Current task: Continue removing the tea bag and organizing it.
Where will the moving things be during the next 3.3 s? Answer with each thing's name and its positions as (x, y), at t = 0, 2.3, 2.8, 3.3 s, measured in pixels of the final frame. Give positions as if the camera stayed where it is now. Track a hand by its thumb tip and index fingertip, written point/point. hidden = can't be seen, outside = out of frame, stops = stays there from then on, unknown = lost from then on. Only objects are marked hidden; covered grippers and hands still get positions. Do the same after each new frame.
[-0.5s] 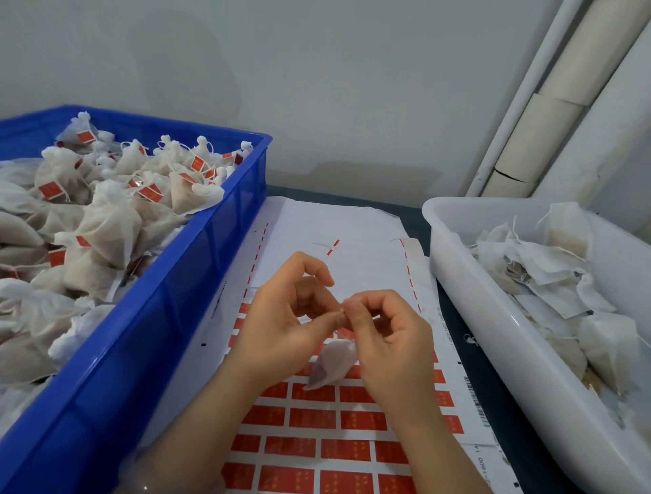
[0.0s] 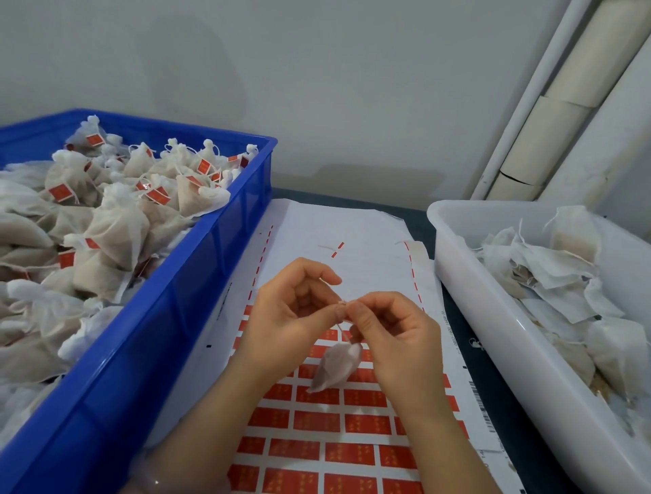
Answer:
white tea bag with red tag: (337, 365) (102, 223) stops
right hand: (354, 306)/(349, 306) (159, 207)/(182, 218) (155, 225)/(173, 233) (368, 327)/(363, 329)

